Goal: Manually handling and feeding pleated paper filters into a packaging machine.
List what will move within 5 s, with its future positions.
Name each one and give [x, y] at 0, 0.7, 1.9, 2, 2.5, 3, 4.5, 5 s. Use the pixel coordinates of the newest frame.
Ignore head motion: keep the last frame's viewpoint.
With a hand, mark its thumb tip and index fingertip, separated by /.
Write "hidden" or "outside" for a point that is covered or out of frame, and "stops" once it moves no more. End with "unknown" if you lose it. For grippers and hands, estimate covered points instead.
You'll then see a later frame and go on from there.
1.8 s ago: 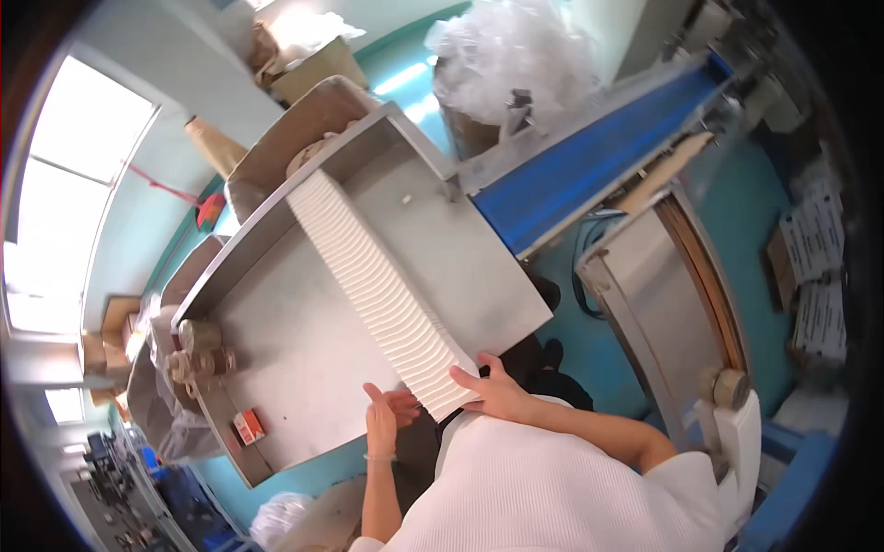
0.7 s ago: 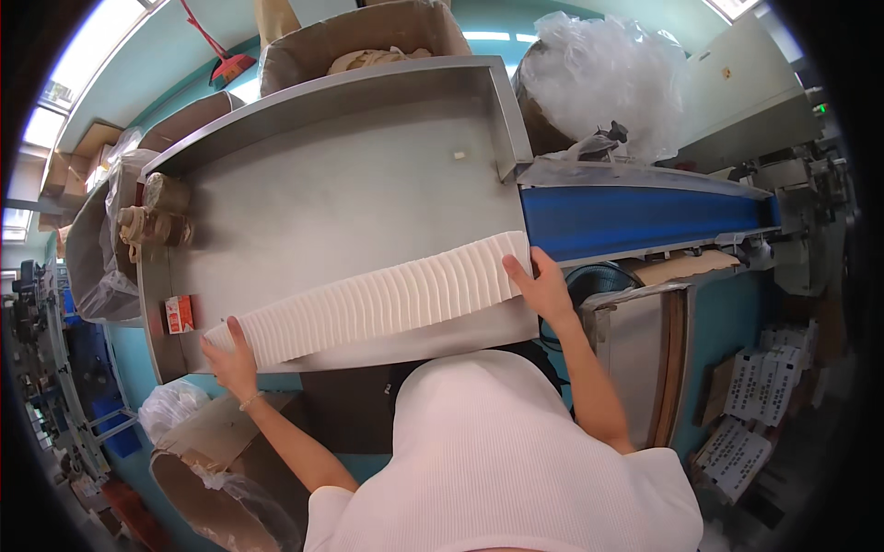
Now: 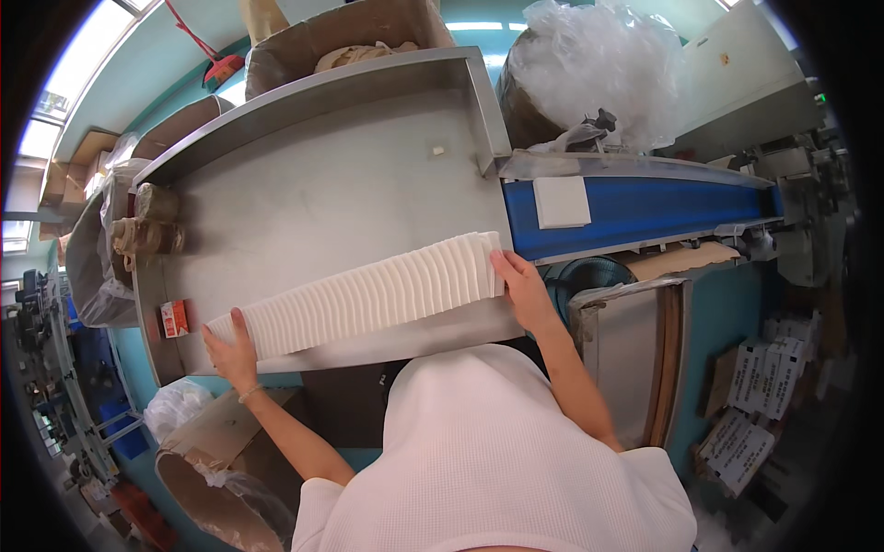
long row of folded white paper filters: [362, 299] [368, 296] [374, 290] [376, 289] [377, 287] [376, 285] stops
folded white paper filter: hidden [517, 237] [669, 200] [669, 200] [669, 200] [669, 200] hidden hidden
folded white paper filter: hidden hidden [521, 230] [741, 208] stops
folded white paper filter: hidden hidden hidden hidden [525, 243] [722, 216] stops
folded white paper filter: hidden hidden hidden hidden hidden [527, 245] [696, 212] [696, 212]
folded white paper filter: hidden hidden hidden hidden hidden hidden [528, 231] [688, 224]
left hand: [235, 312]/[202, 325] [245, 310]/[209, 323] [258, 306]/[219, 320] [260, 304]/[220, 319] [268, 306]/[224, 318] unknown
right hand: [492, 260]/[485, 260] [526, 251]/[518, 249] [530, 248]/[522, 249] [519, 241]/[510, 247] [538, 245]/[530, 242] [529, 241]/[518, 242] [534, 233]/[520, 238] [493, 257]/[481, 264]

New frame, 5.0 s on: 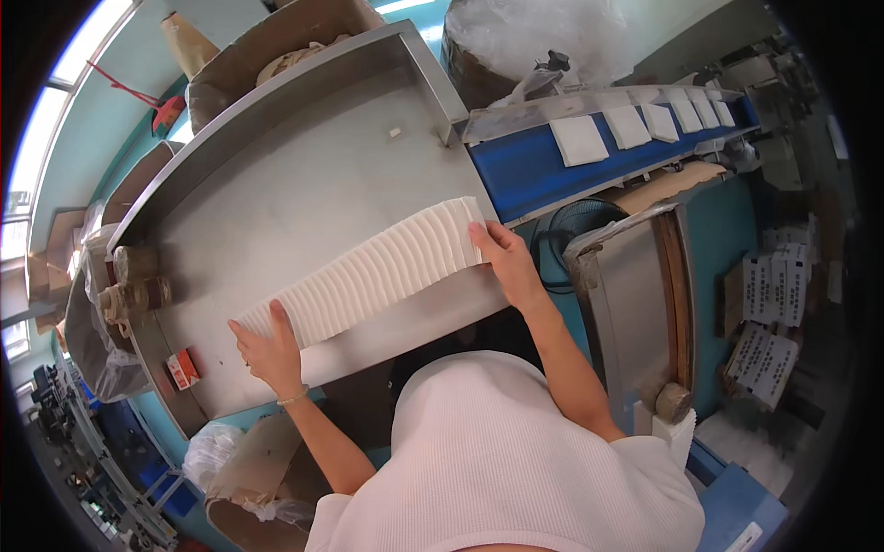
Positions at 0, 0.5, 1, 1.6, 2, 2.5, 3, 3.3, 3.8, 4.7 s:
long row of folded white paper filters: [367, 277] [365, 273] [366, 270] [373, 271] [375, 266] [378, 263] [374, 267] [369, 266] [381, 261] [373, 257]
folded white paper filter: hidden hidden hidden [491, 201] [668, 116] stops
folded white paper filter: hidden hidden hidden hidden hidden hidden [503, 208] [550, 152] stops
folded white paper filter: hidden hidden hidden hidden hidden hidden hidden hidden [511, 159] [631, 123]
left hand: [274, 304]/[228, 323] [284, 296]/[229, 303] [287, 295]/[232, 305] [295, 296]/[239, 310] [287, 293]/[235, 307] [291, 287]/[236, 293] [294, 286]/[237, 290] [300, 289]/[242, 300] [303, 298]/[248, 317] [293, 291]/[239, 311]
right hand: [475, 226]/[466, 235] [485, 230]/[474, 231] [482, 244]/[475, 238] [511, 201]/[502, 204] [471, 220]/[466, 231] [488, 228]/[477, 223] [506, 217]/[499, 210] [468, 217]/[469, 224] [516, 178]/[503, 188] [470, 212]/[453, 217]

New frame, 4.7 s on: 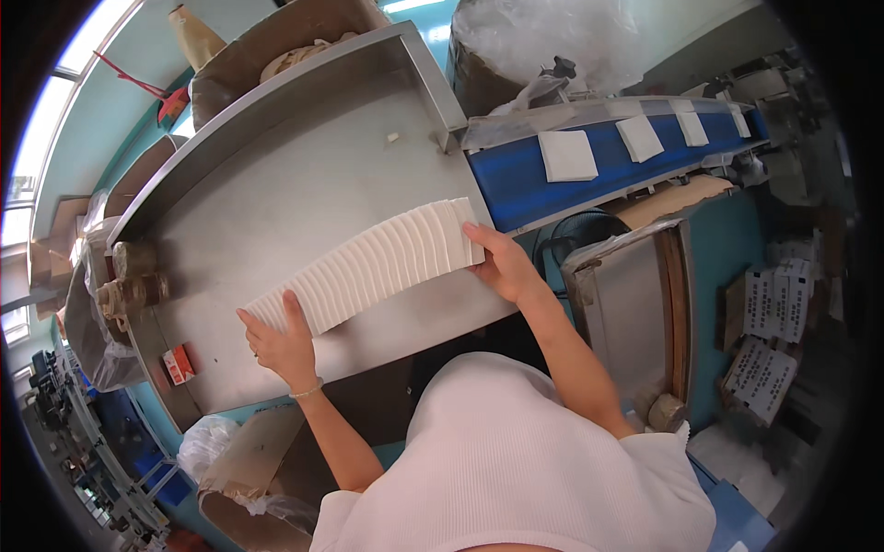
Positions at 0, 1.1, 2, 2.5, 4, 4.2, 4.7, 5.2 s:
left hand: [291, 294]/[238, 311] [305, 288]/[248, 301] [309, 283]/[252, 295] [310, 282]/[252, 292] [328, 286]/[263, 291] [327, 286]/[262, 290] [324, 285]/[260, 289] [334, 283]/[268, 291]
right hand: [470, 223]/[453, 226] [477, 209]/[472, 218] [468, 232]/[461, 235] [468, 234]/[461, 235] [453, 235]/[456, 239] [455, 233]/[460, 243] [469, 225]/[458, 236] [453, 231]/[454, 228]

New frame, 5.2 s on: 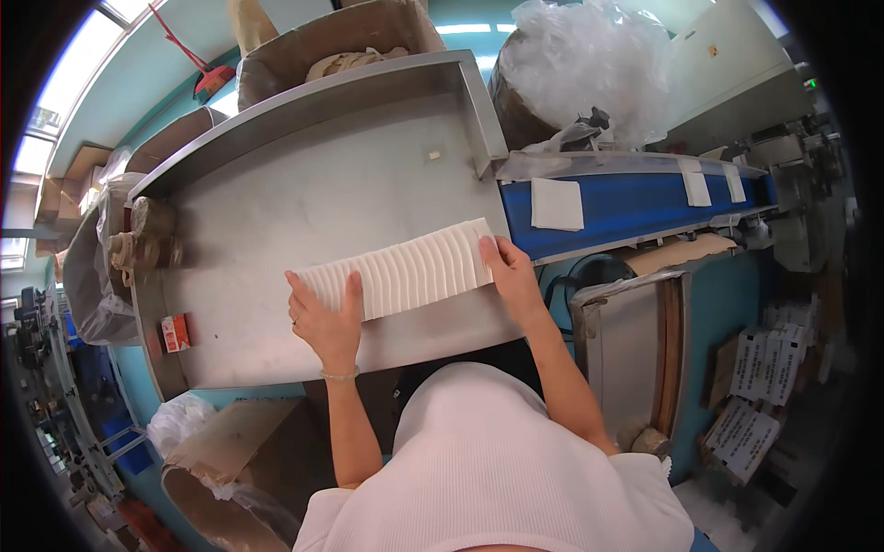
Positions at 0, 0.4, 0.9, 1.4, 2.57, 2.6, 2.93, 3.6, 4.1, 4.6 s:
long row of folded white paper filters: [398, 275] [410, 273] [415, 270] [422, 268] [414, 268] [421, 263] [429, 259] [433, 259] [432, 254] [437, 262]
left hand: [356, 279]/[288, 275] [364, 274]/[295, 274] [369, 272]/[300, 276] [385, 274]/[312, 272] [400, 269]/[326, 264] [401, 267]/[328, 264] [421, 264]/[344, 258] [420, 261]/[344, 260] [427, 256]/[349, 252] [437, 263]/[357, 251]
right hand: [478, 248]/[477, 247] [484, 247]/[484, 246] [497, 239]/[492, 245] [494, 241]/[491, 239] [500, 248]/[488, 246] [503, 252]/[491, 247] [499, 230]/[491, 228] [506, 225]/[487, 230] [498, 225]/[480, 224] [505, 229]/[493, 234]

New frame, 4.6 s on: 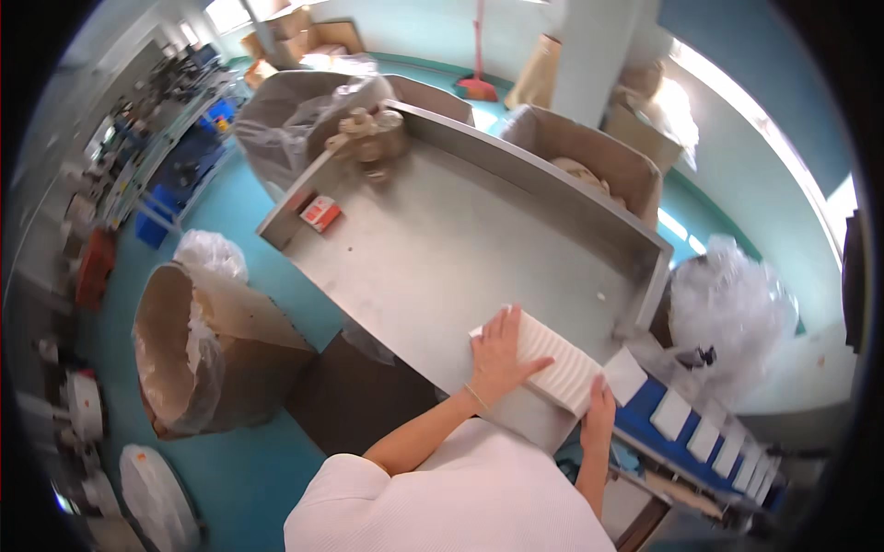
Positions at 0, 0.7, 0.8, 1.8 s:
long row of folded white paper filters: [546, 359] [553, 358] [540, 352] [531, 346]
left hand: [551, 358]/[513, 305] [566, 392]/[555, 328] [561, 388]/[546, 322] [550, 378]/[541, 323]
right hand: [600, 377]/[587, 375] [585, 380]/[575, 373] [576, 379]/[567, 368] [615, 380]/[599, 378]

